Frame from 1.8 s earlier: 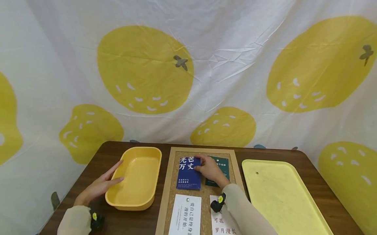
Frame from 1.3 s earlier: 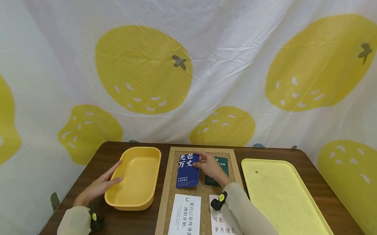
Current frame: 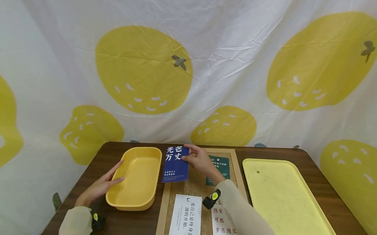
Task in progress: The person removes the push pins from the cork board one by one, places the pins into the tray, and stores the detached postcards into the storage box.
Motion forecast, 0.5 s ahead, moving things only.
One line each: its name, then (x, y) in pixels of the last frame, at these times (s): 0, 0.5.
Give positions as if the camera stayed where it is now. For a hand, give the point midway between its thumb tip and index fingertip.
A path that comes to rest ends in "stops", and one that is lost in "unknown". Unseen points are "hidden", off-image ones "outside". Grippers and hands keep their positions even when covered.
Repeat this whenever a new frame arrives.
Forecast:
blue postcard with white characters: (176, 164) (167, 165)
right hand: (186, 149) (177, 150)

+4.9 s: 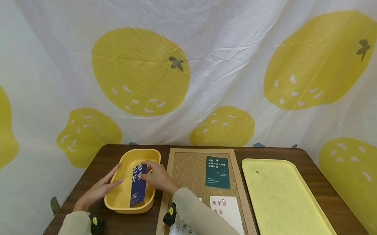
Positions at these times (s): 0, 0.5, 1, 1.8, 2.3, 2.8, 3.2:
right hand: (146, 167) (146, 167) (146, 166) (147, 166) (149, 163) (160, 160) (173, 158)

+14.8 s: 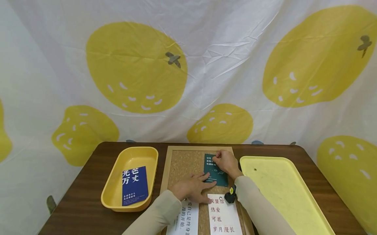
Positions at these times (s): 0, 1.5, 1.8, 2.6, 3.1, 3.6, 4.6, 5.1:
small metal push pin: (214, 158) (215, 158) (217, 158) (227, 158) (237, 163) (245, 166) (250, 169) (250, 169)
right hand: (216, 156) (217, 156) (217, 157) (226, 157) (236, 160) (244, 163) (248, 166) (247, 166)

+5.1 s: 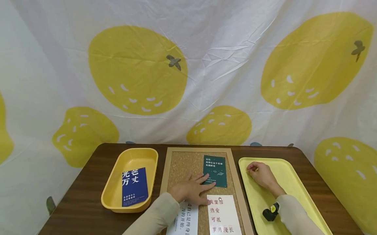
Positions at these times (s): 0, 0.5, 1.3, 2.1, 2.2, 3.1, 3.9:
right hand: (246, 167) (246, 167) (245, 167) (232, 161) (228, 161) (223, 155) (222, 155)

